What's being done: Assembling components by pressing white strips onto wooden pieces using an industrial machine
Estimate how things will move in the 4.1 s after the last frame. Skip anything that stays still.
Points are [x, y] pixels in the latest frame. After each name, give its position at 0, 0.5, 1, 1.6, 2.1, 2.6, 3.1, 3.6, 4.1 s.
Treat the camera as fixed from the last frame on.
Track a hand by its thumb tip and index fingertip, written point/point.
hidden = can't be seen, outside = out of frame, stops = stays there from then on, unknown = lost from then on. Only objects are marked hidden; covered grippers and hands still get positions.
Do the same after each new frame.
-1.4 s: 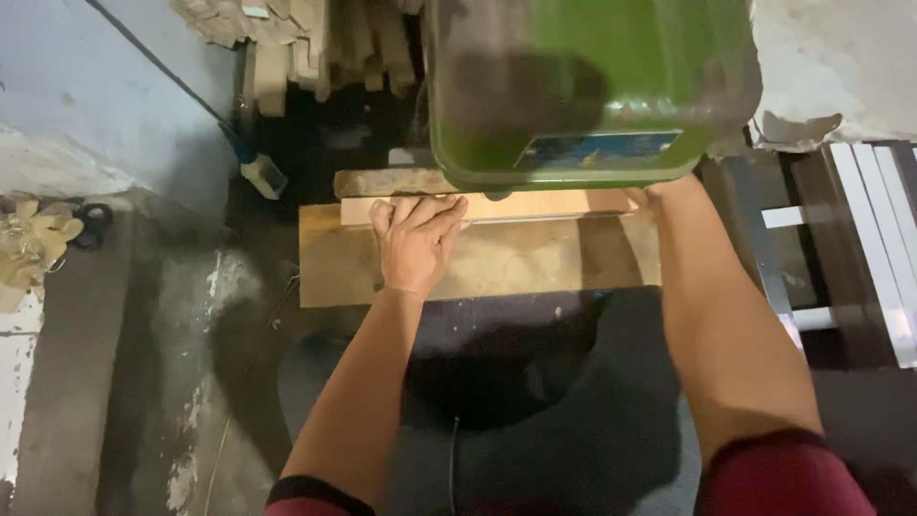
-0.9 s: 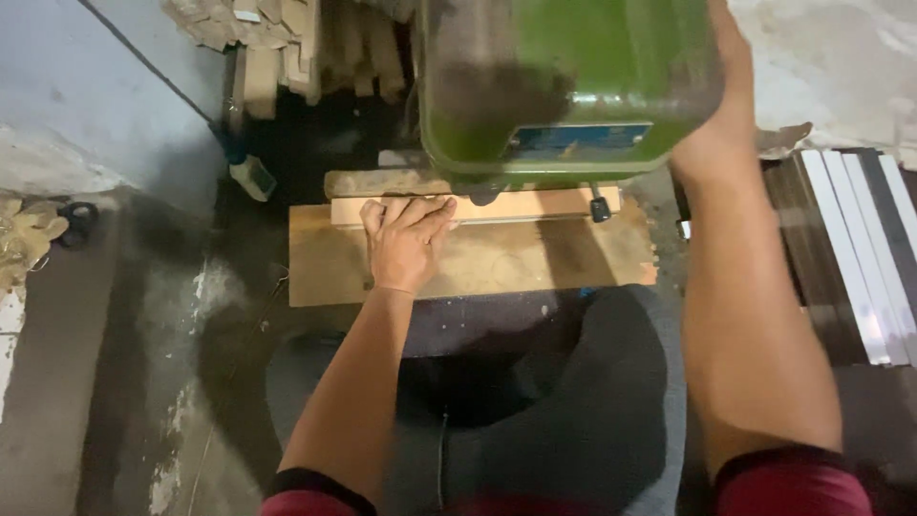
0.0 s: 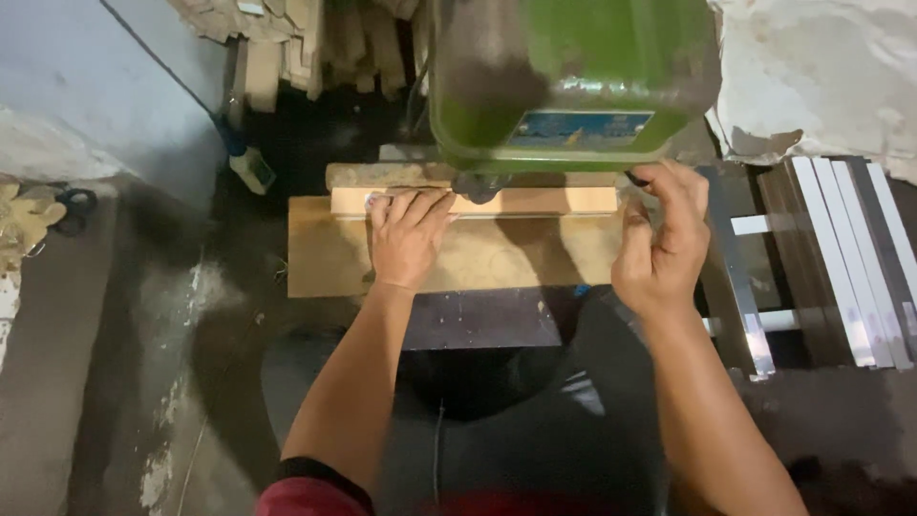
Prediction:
light wooden strip with sticker: [474, 202] [475, 203] [477, 206] [479, 204] [481, 202] [541, 205] stops
machine feed lever with black knob: [636, 178] [635, 174] [584, 196] [593, 195] [593, 195] [593, 195] [593, 195] [594, 193] hidden
left hand: [455, 218]/[454, 200] [455, 216]/[456, 201] [452, 215]/[456, 200] [456, 219]/[454, 201] [346, 208]/[337, 210] [406, 211]/[400, 208] [405, 205]/[398, 200] [464, 221]/[464, 199] [461, 222]/[462, 202]
right hand: [643, 212]/[638, 172] [640, 186]/[637, 170] [683, 70]/[686, 59] [611, 187]/[604, 177] [620, 206]/[623, 202] [673, 214]/[676, 213] [668, 203]/[672, 206] [605, 200]/[597, 208] [595, 66]/[583, 83]

